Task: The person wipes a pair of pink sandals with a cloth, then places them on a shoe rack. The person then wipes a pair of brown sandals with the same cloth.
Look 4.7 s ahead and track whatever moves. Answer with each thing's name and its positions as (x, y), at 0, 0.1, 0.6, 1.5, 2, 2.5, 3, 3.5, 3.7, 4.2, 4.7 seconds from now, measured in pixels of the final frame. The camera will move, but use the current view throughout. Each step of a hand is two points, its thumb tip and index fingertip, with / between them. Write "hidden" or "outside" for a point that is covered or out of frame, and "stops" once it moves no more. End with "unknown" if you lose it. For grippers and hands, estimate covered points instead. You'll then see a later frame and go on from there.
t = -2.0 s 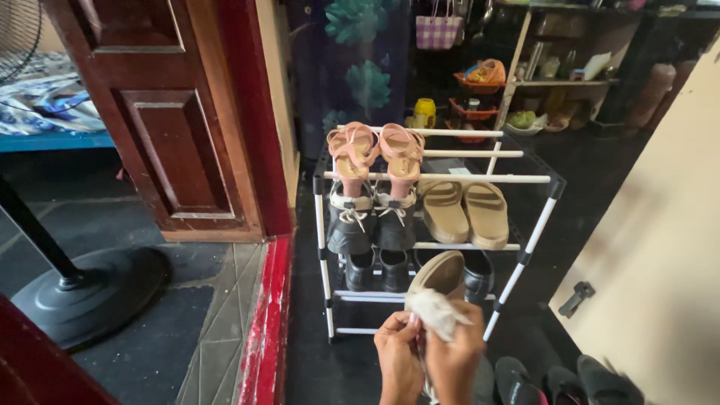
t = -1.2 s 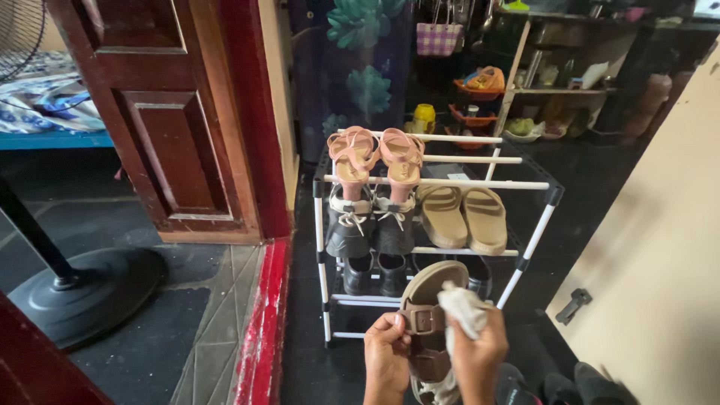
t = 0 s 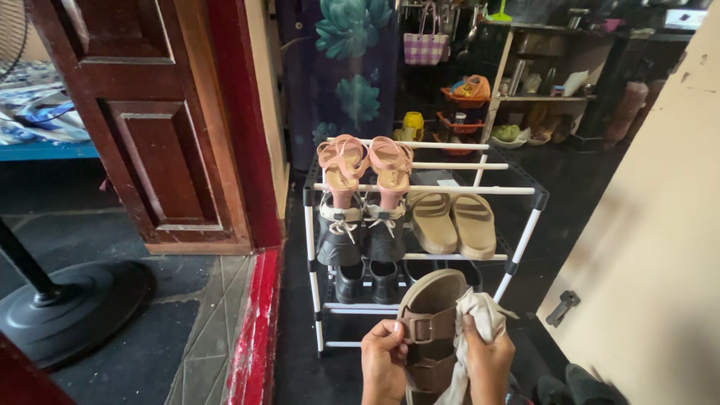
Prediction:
brown two-strap buckle sandal: (431, 340) (423, 340) (421, 342) (420, 339) (411, 328) (410, 325) (424, 332) (387, 327) (420, 332) (410, 330) (395, 327)
white cloth: (476, 322) (453, 321) (445, 322) (446, 324) (429, 325) (479, 331) (463, 323) (403, 329) (465, 324) (453, 328) (431, 327)
left hand: (398, 324)/(399, 331) (396, 325)/(398, 331) (398, 327)/(399, 331) (399, 326)/(401, 331) (395, 325)/(395, 331) (354, 315)/(361, 317) (395, 330)/(394, 336) (359, 320)/(357, 326) (390, 328)/(388, 332) (371, 322)/(373, 330) (357, 318)/(357, 326)
right hand: (462, 318)/(472, 306) (445, 322)/(459, 310) (443, 324)/(452, 310) (437, 320)/(448, 307) (426, 326)/(435, 312) (483, 320)/(485, 307) (450, 319)/(462, 308) (401, 337)/(417, 318) (452, 321)/(463, 314) (438, 323)/(446, 311) (420, 323)/(431, 310)

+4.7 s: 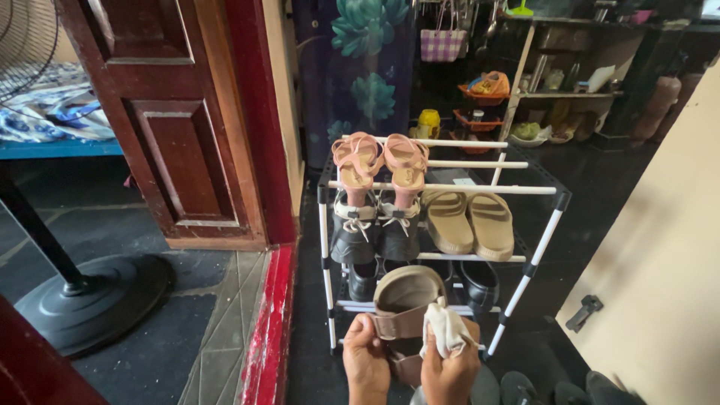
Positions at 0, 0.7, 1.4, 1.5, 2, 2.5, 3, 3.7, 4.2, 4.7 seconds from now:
brown two-strap buckle sandal: (408, 328) (384, 318) (406, 325) (417, 335) (407, 333) (395, 314) (428, 326) (417, 338) (407, 345) (400, 337)
white cloth: (446, 331) (416, 343) (463, 329) (444, 334) (479, 339) (434, 356) (438, 343) (444, 324) (463, 324) (445, 326)
left hand: (369, 319)/(370, 327) (335, 318)/(340, 326) (360, 318)/(358, 328) (377, 321)/(374, 329) (350, 315)/(356, 319) (344, 312)/(351, 316) (398, 313)/(374, 293) (417, 346)/(420, 321) (439, 360)/(442, 348) (426, 346)/(423, 335)
right hand: (434, 326)/(445, 313) (409, 337)/(417, 322) (448, 323)/(470, 312) (446, 334)/(457, 312) (470, 331)/(479, 316) (421, 340)/(433, 305) (426, 344)/(456, 325) (448, 334)/(456, 316) (447, 339)/(435, 316) (448, 330)/(454, 314)

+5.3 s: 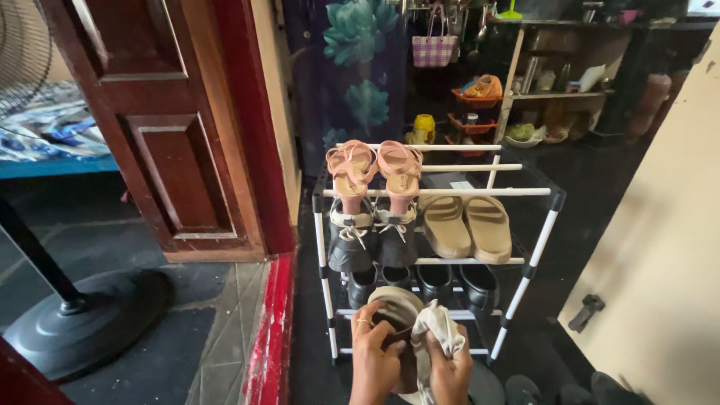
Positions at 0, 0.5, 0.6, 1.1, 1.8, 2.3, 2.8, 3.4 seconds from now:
brown two-strap buckle sandal: (399, 335) (379, 328) (383, 332) (380, 328) (400, 319) (389, 316) (415, 324) (415, 327)
white cloth: (433, 333) (426, 339) (426, 337) (436, 341) (438, 326) (403, 355) (447, 346) (432, 365)
left hand: (402, 349)/(393, 339) (374, 331)/(363, 326) (381, 334)/(371, 329) (362, 326)/(353, 332) (368, 325)/(364, 329) (340, 325)/(345, 330) (366, 324)/(368, 324) (365, 326)/(370, 326)
right hand: (432, 338)/(439, 323) (420, 342)/(430, 328) (420, 340)/(426, 329) (430, 342)/(440, 335) (438, 339)/(442, 321) (402, 354)/(397, 342) (441, 349)/(453, 330) (428, 348)/(427, 337)

